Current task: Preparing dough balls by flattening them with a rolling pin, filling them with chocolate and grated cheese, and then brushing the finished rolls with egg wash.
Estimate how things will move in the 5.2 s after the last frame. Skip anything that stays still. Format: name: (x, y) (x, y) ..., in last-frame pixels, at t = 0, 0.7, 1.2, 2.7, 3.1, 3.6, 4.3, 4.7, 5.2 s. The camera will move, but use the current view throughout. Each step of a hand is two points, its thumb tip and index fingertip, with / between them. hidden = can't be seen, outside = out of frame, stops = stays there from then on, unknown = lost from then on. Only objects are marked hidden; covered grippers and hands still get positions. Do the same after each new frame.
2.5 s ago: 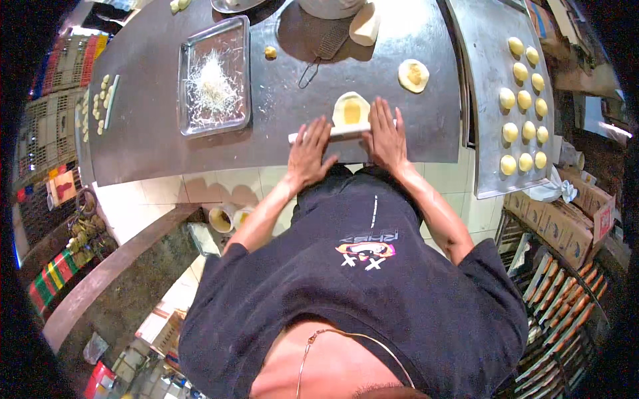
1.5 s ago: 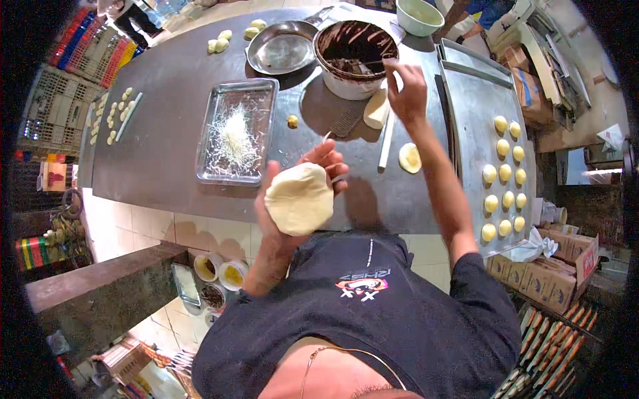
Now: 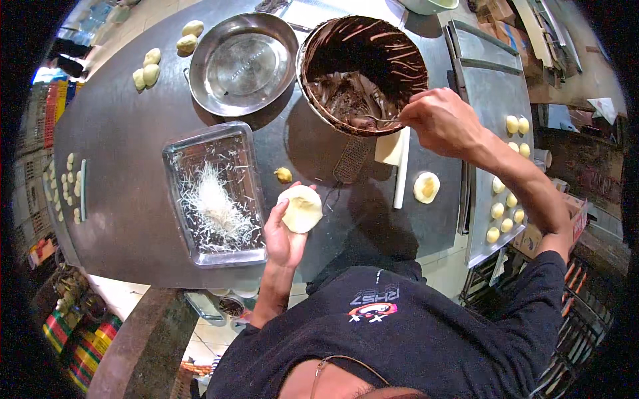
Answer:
piece of pale dough: (301, 208) (347, 183) (357, 221) stops
piece of pale dough: (426, 187) (426, 187) (426, 187) (325, 178) (323, 172) (283, 163) (324, 293) (227, 311) (206, 247)
chocolate-coated metal spoon: (381, 121) (395, 196) (455, 176) (389, 142) (388, 180) (341, 168) hidden hidden hidden
left hand: (282, 199)/(300, 183) (311, 177)/(350, 143) (352, 212)/(339, 195) (293, 171)/(324, 146) (280, 163)/(320, 127) (247, 165)/(272, 127) (285, 300)/(318, 237) (221, 326)/(217, 283) (193, 250)/(200, 230)
right hand: (419, 121)/(411, 119) (424, 198)/(423, 188) (451, 194)/(451, 185) (404, 156)/(402, 146) (435, 174)/(425, 170) (403, 167)/(384, 158) (337, 105)/(331, 91) (225, 199)/(222, 195) (225, 195)/(221, 184)

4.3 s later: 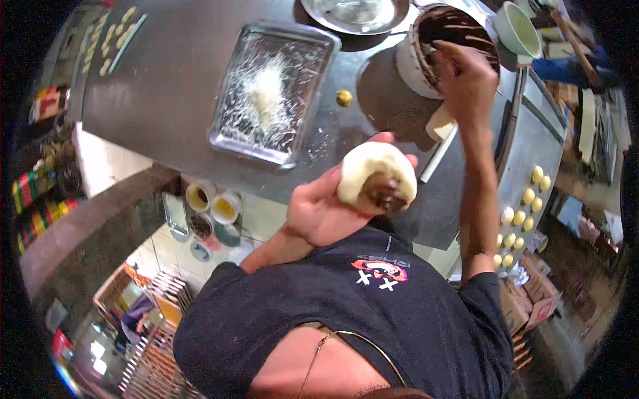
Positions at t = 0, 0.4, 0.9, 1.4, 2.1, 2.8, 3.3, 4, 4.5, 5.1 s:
piece of pale dough: (377, 180) (230, 185) (235, 125) (255, 103) (239, 112) (244, 102) (259, 118) (250, 111) (250, 120) (249, 132)
left hand: (334, 168)/(383, 136) (211, 201)/(232, 156) (219, 123)/(236, 110) (243, 95)/(259, 84) (243, 111)/(241, 94) (234, 103)/(245, 90) (265, 142)/(260, 101) (248, 120)/(248, 102) (248, 124)/(251, 103) (235, 110)/(262, 111)
right hand: (436, 56)/(436, 45) (275, 95)/(274, 90) (277, 92)/(278, 82) (270, 91)/(269, 79) (263, 107)/(262, 99) (261, 116)/(255, 91) (269, 117)/(278, 98) (264, 117)/(266, 104) (263, 121)/(258, 110) (258, 145)/(260, 137)

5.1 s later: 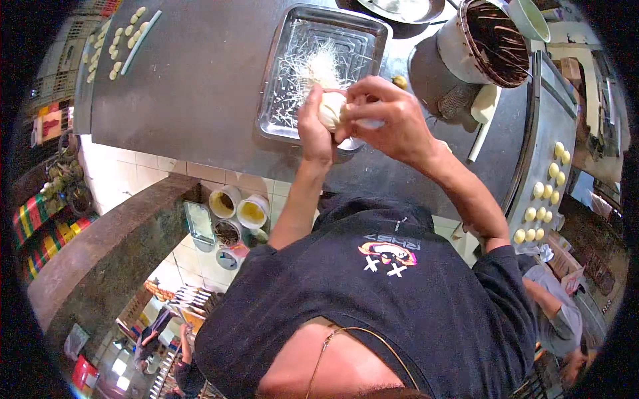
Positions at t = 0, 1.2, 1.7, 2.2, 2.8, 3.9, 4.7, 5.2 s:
piece of pale dough: (444, 147) (444, 147) (444, 147) (444, 147) (444, 147) (444, 147) (444, 147) (396, 162)
piece of pale dough: (332, 110) (337, 136) (355, 147) (428, 183) (516, 219) (545, 165) stops
left hand: (303, 91)/(335, 92) (316, 101)/(353, 117) (338, 111)/(367, 131) (427, 150)/(434, 161) (521, 194)/(514, 208) (512, 181)/(504, 163) (418, 141)/(426, 136) (382, 172)/(376, 136)
right hand: (347, 122)/(349, 114) (353, 140)/(349, 136) (376, 154)/(364, 150) (449, 198)/(449, 199) (523, 234)/(528, 233) (541, 162)/(548, 163) (537, 136)/(544, 129) (356, 74)/(351, 58)

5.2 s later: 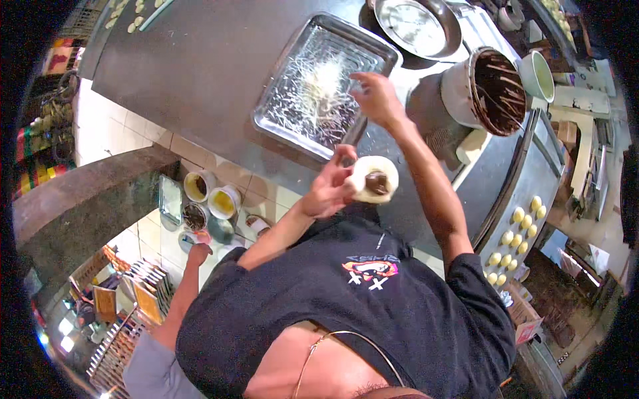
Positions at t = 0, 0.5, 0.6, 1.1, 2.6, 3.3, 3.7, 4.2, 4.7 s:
piece of pale dough: (373, 180) (264, 113) (276, 107) (309, 93) (304, 88) (313, 108) (314, 109) (311, 114) (299, 119)
left hand: (358, 186)/(360, 152) (240, 113)/(261, 94) (250, 106)/(270, 88) (294, 82)/(312, 77) (285, 82)/(295, 76) (315, 116)/(313, 97) (306, 113)/(309, 94) (306, 109)/(310, 90) (275, 101)/(303, 101)
right hand: (356, 92)/(356, 75) (339, 94)/(337, 84) (337, 101)/(337, 88) (333, 80)/(338, 71) (323, 106)/(325, 77) (325, 115)/(325, 102) (326, 113)/(325, 100) (324, 109)/(313, 100) (310, 126)/(314, 119)

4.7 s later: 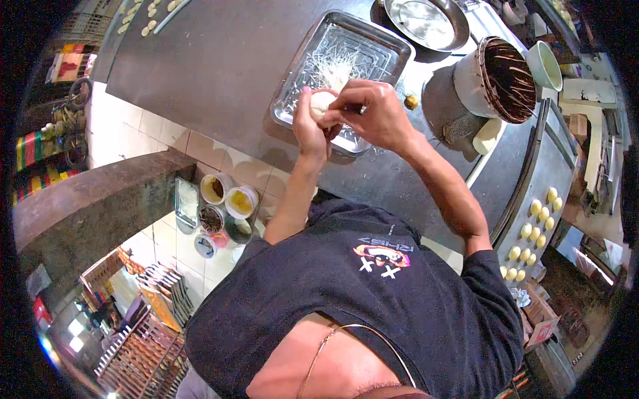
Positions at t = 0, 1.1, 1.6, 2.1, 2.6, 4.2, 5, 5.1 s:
piece of pale dough: (321, 107) (320, 117) (324, 128) (422, 170) (507, 225) (547, 189) (546, 182) (546, 182)
left hand: (297, 91)/(324, 91) (304, 92)/(329, 103) (308, 105)/(330, 110) (406, 137)/(428, 152) (517, 197)/(513, 211) (430, 210)/(427, 202) (285, 139)/(267, 130) (286, 138)/(268, 129)
right hand: (333, 112)/(337, 106) (338, 118)/(329, 111) (343, 136)/(336, 132) (441, 182)/(441, 177) (516, 227)/(519, 223) (538, 180)/(543, 171) (401, 174)/(401, 159) (406, 160)/(406, 145)

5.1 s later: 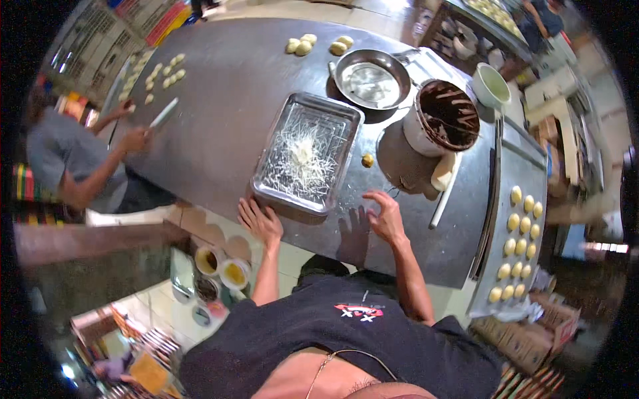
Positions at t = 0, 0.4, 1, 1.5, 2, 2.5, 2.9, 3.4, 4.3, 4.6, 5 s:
flat metal hand grater: (411, 177) (411, 177) (411, 177) (411, 177) (388, 178) (363, 180) (307, 155) (301, 149) (303, 151) (308, 150) (311, 124)
block of cheese: (443, 172) (443, 172) (443, 172) (443, 172) (444, 157) (405, 187) (328, 170) (322, 155) (332, 142) (322, 147) (324, 148)
left hand: (267, 207)/(250, 199) (264, 206)/(249, 200) (262, 207)/(244, 200) (257, 204)/(244, 199) (390, 191)/(392, 178) (354, 205)/(353, 211) (313, 177)/(310, 174) (293, 171)/(293, 168) (290, 175)/(289, 170) (295, 168)/(298, 161) (297, 150)/(295, 148)
right hand: (369, 210)/(367, 198) (394, 172)/(397, 165) (388, 125)/(395, 109) (379, 176)/(383, 168) (433, 164)/(448, 160) (414, 183)/(400, 175) (326, 158)/(337, 156) (320, 144)/(330, 147) (332, 130)/(338, 136) (324, 132)/(331, 139) (334, 133)/(320, 134)

